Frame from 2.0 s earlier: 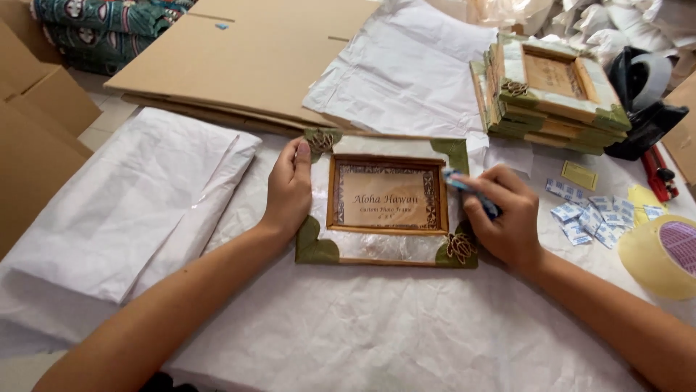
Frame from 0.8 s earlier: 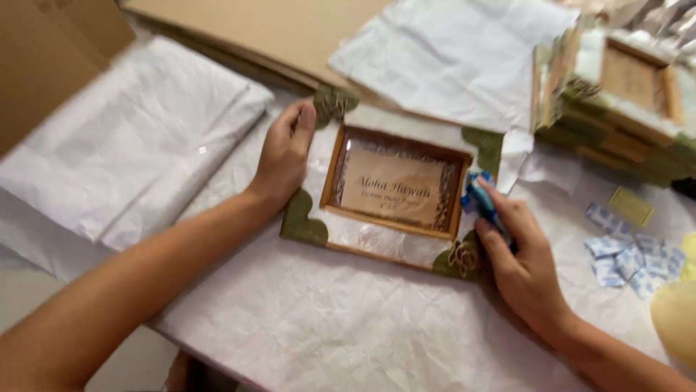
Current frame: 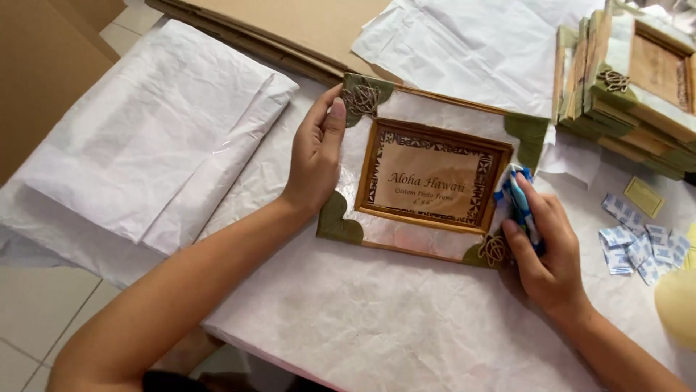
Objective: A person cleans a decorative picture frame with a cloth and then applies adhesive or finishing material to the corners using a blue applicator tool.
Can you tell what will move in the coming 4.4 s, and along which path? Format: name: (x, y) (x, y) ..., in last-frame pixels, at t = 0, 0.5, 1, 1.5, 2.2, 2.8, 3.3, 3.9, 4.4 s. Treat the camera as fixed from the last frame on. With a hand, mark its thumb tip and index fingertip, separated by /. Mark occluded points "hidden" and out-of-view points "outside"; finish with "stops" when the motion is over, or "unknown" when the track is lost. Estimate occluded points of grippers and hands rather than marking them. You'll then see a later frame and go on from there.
picture frame with green corners: (432, 176) (438, 181) (432, 179) (434, 184) (438, 185) (435, 184) (427, 187) stops
blue patterned cloth: (518, 200) (525, 217) (518, 231) (509, 209) (507, 232) (527, 228) (518, 223) (527, 214) (508, 223)
left hand: (341, 106)/(352, 86) (338, 110)/(351, 88) (337, 110)/(347, 87) (339, 112)/(348, 90) (347, 116)/(355, 97) (346, 114)/(348, 94) (343, 115)/(347, 96) (346, 118)/(342, 99) (348, 119)/(344, 101)
right hand: (511, 223)/(518, 178) (537, 230)/(518, 204) (539, 243)/(521, 222) (528, 236)/(519, 218) (530, 245)/(522, 235) (503, 267)/(486, 238) (487, 273)/(489, 221) (485, 266)/(494, 209) (493, 270)/(509, 221)

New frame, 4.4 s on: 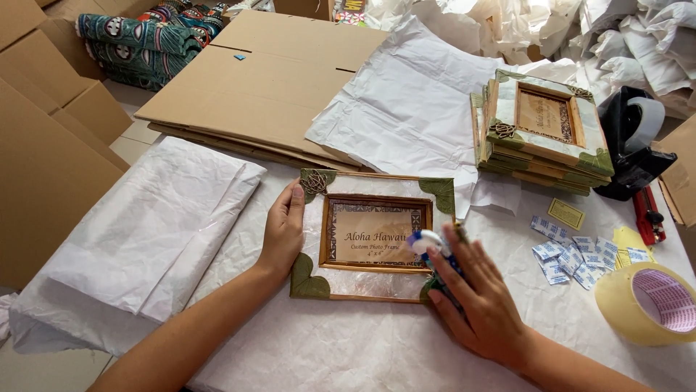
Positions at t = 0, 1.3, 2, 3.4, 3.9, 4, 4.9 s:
blue patterned cloth: (432, 250) (439, 257) (444, 266) (476, 257) (460, 253) (465, 251) (471, 246)
right hand: (432, 292)/(429, 248) (428, 286)/(425, 239) (446, 304)/(419, 287) (464, 251)/(469, 247) (451, 263)/(446, 254) (457, 259)/(455, 246) (460, 257)/(472, 233)

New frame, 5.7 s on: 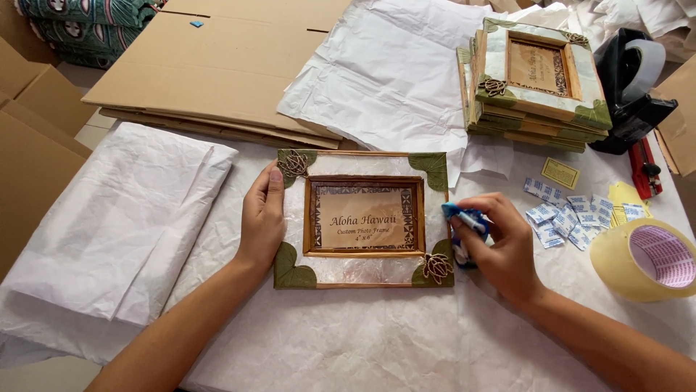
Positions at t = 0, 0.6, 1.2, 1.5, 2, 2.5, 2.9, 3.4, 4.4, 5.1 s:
blue patterned cloth: (465, 224) (460, 239) (459, 241) (466, 235) (460, 242) (454, 249) (460, 240) (459, 241) (455, 246) (450, 240)
left hand: (269, 175)/(281, 155) (269, 176)/(280, 157) (270, 175)/(281, 156) (270, 178)/(278, 157) (285, 197)/(282, 165) stops
right hand: (455, 221)/(456, 206) (448, 237)/(443, 222) (445, 241)/(443, 224) (453, 228)/(453, 212) (446, 242)/(441, 225) (442, 244)/(436, 232) (449, 236)/(445, 221) (446, 239)/(442, 225) (442, 244)/(437, 231) (439, 246)/(429, 228)

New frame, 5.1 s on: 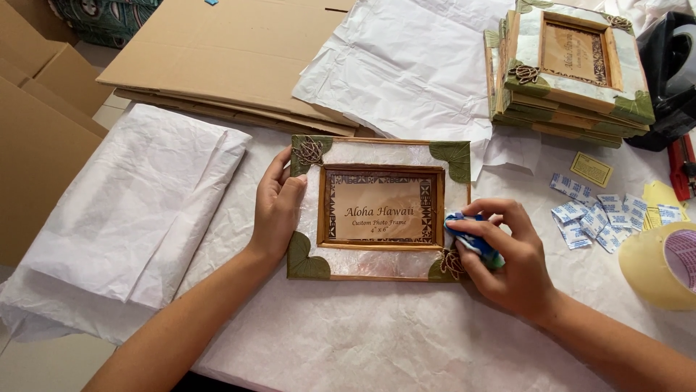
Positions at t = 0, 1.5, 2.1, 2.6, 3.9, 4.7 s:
blue patterned cloth: (472, 237) (493, 233) (494, 232) (491, 231) (477, 222) (474, 212)
right hand: (460, 243)/(451, 224) (482, 216)/(477, 204) (488, 209)/(485, 196) (485, 210)/(481, 193) (474, 214)/(463, 197) (480, 214)/(467, 188)

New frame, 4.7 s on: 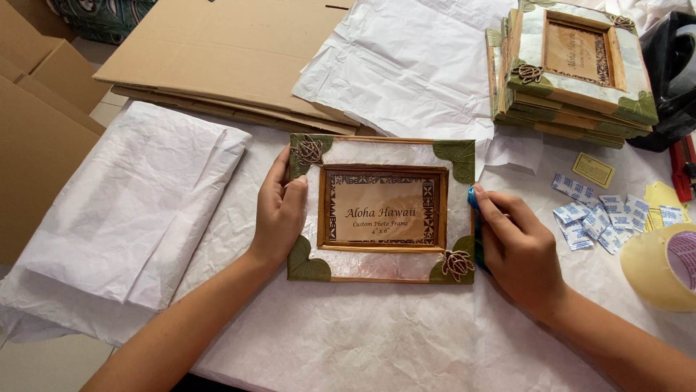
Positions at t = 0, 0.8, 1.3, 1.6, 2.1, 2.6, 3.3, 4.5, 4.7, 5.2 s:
blue patterned cloth: (476, 212) (478, 219) (493, 216) (488, 215) (481, 255) (461, 236) (482, 240) (434, 244) (433, 245) (456, 263)
right hand: (482, 215)/(470, 188) (487, 219)/(473, 197) (498, 210)/(496, 196) (483, 222)/(480, 202) (475, 252)/(472, 241) (450, 255)/(463, 197) (424, 291)/(421, 235) (421, 290)/(410, 265) (423, 289)/(405, 262) (427, 302)/(398, 286)

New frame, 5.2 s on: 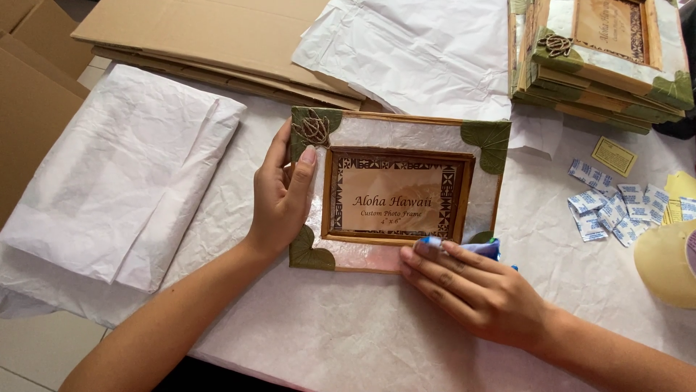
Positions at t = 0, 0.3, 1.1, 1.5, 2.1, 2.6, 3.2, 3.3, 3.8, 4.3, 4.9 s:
blue patterned cloth: (468, 249) (463, 258) (459, 241) (459, 256) (464, 264) (455, 242) (428, 244) (427, 265) (449, 253) (427, 262) (431, 272)
right hand: (434, 289)/(404, 271) (432, 307)/(414, 296) (431, 283)/(403, 260) (426, 302)/(401, 287) (433, 315)/(409, 303) (433, 292)/(400, 272) (424, 293)/(415, 272) (423, 288)/(400, 257) (432, 297)/(406, 279) (422, 308)/(397, 290) (421, 318)/(393, 304)

